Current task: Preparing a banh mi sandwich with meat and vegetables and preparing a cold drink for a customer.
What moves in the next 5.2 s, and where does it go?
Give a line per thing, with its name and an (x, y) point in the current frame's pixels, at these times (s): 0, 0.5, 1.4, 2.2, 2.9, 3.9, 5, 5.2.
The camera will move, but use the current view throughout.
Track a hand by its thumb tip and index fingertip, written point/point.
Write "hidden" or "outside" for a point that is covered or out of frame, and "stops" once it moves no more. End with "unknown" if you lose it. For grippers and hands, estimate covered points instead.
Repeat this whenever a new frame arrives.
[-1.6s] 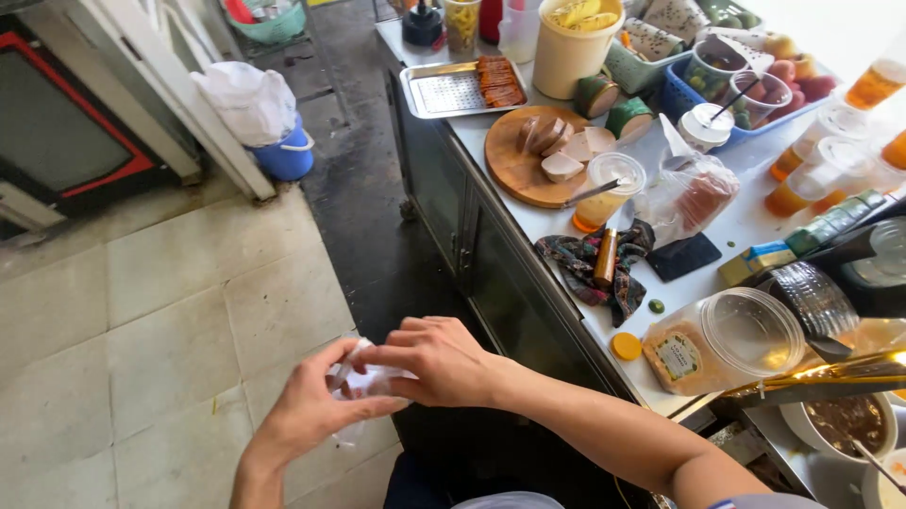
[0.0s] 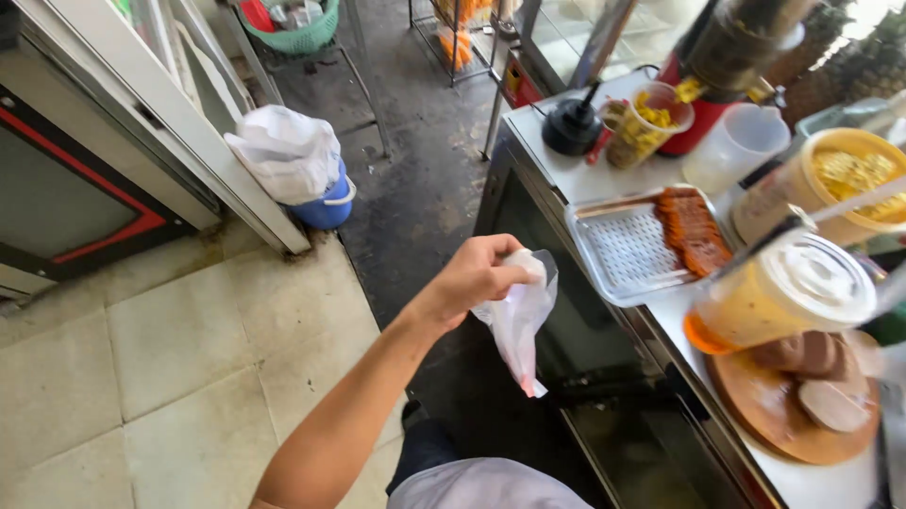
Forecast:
translucent plastic takeaway bag: (520, 318) (361, 125) outside outside outside hidden hidden outside
left hand: (533, 274)/(535, 273) (404, 94)/(414, 92) outside outside outside stops

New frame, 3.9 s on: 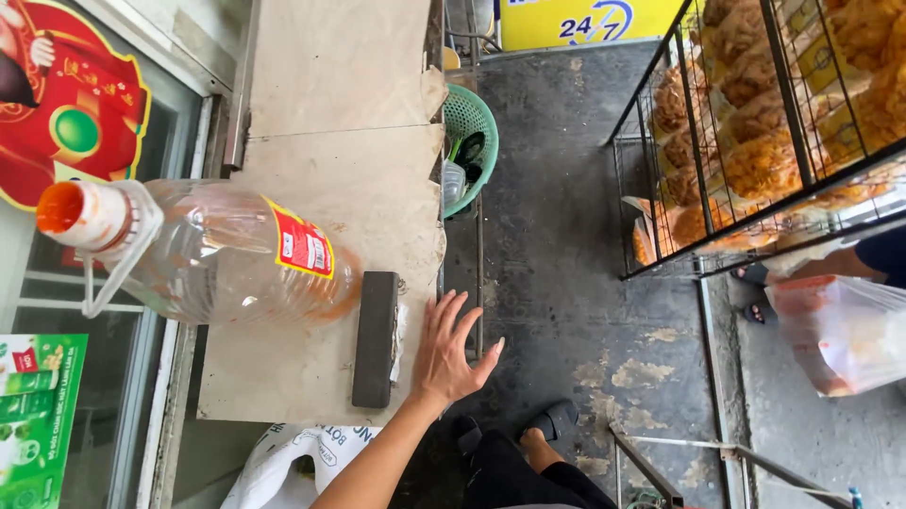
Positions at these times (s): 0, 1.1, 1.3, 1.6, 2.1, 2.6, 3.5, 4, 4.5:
translucent plastic takeaway bag: hidden hidden (851, 292) (842, 304) (830, 315) (846, 316) (880, 309) hidden hidden

